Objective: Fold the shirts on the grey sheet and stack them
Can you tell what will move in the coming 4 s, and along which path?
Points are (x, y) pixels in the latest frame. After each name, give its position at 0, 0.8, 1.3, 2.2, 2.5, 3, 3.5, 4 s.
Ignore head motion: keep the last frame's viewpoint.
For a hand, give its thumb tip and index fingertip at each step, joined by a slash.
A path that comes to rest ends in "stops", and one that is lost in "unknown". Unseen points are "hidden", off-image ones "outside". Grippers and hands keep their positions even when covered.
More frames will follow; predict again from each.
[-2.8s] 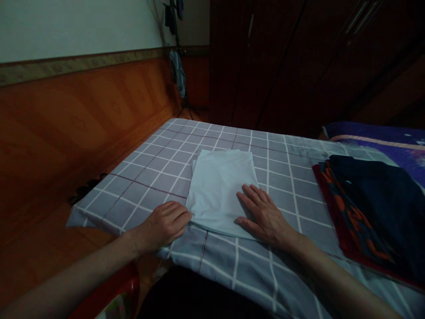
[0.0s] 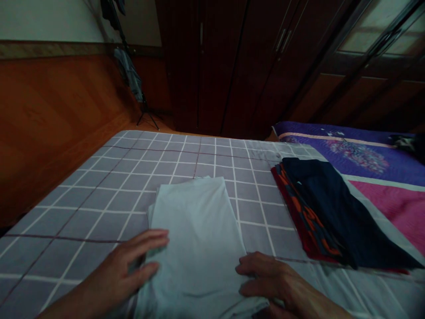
pale blue-grey shirt: (196, 244) (194, 255) (199, 246) (386, 212) (336, 215) (358, 224) (354, 209) (344, 205)
left hand: (155, 267)/(169, 244) (185, 195)/(178, 187) (196, 199)/(195, 196) (353, 139)/(336, 135) (316, 170)/(304, 163) (332, 184)/(341, 174) (336, 244)/(361, 243) (345, 254)/(354, 238)
right hand: (268, 306)/(244, 296) (248, 293)/(245, 260) (254, 316)/(233, 272) outside outside/(395, 226) outside/(408, 235) outside (405, 238)/(401, 228)

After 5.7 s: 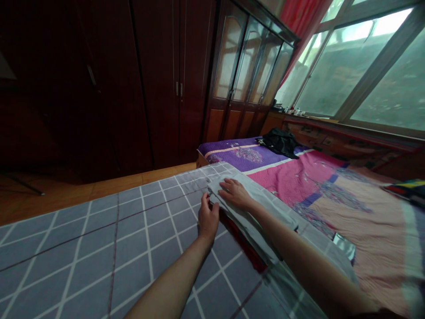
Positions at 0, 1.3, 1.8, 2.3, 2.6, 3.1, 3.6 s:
pale blue-grey shirt: (247, 217) (244, 203) (239, 204) (247, 207) (244, 202) (246, 203) (251, 207)
stack of folded shirts: (244, 244) (244, 244) (244, 244) (244, 244) (244, 244) (244, 244) (249, 207)
left hand: (216, 202)/(209, 191) (258, 241)/(258, 222) (268, 251)/(263, 236) (264, 247)/(263, 237) (276, 278)/(276, 242) (281, 272)/(269, 255) (266, 245)/(263, 223)
right hand: (220, 191)/(219, 185) (248, 199)/(253, 190) (234, 192)/(239, 181) (261, 205)/(267, 196) (261, 206)/(267, 199) (267, 205)/(269, 202) (278, 213)/(288, 225)

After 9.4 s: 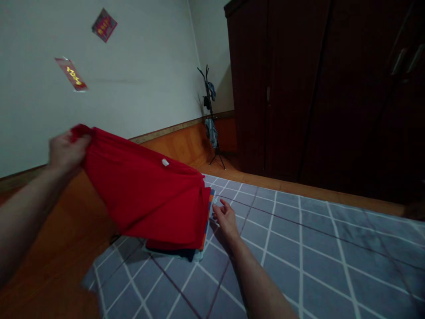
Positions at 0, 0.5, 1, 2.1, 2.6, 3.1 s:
red shirt: (146, 191) (135, 185) (122, 179) (182, 220) stops
right hand: (213, 203)/(219, 198) (214, 202)/(218, 199) (215, 202)/(218, 200) (213, 205)/(213, 204) stops

